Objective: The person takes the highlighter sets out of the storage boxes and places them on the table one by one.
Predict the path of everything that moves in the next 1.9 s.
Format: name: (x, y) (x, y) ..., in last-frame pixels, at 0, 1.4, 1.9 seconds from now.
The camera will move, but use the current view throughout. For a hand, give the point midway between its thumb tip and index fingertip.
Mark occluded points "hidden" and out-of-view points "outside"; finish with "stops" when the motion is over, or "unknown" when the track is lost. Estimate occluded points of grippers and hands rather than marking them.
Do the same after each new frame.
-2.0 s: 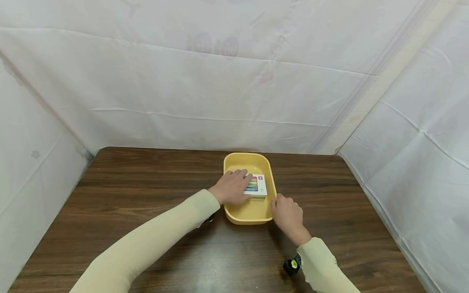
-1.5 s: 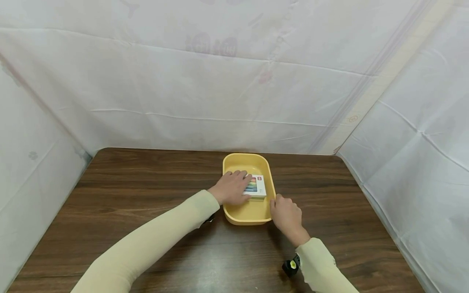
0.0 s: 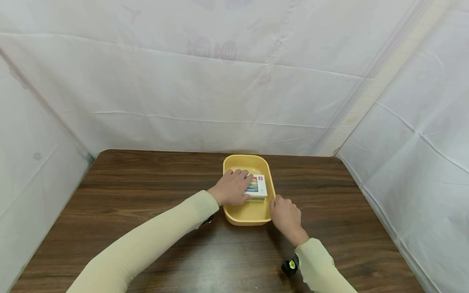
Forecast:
white highlighter set box: (248, 185) (243, 182) (239, 182)
left hand: (247, 187) (241, 184) (237, 185)

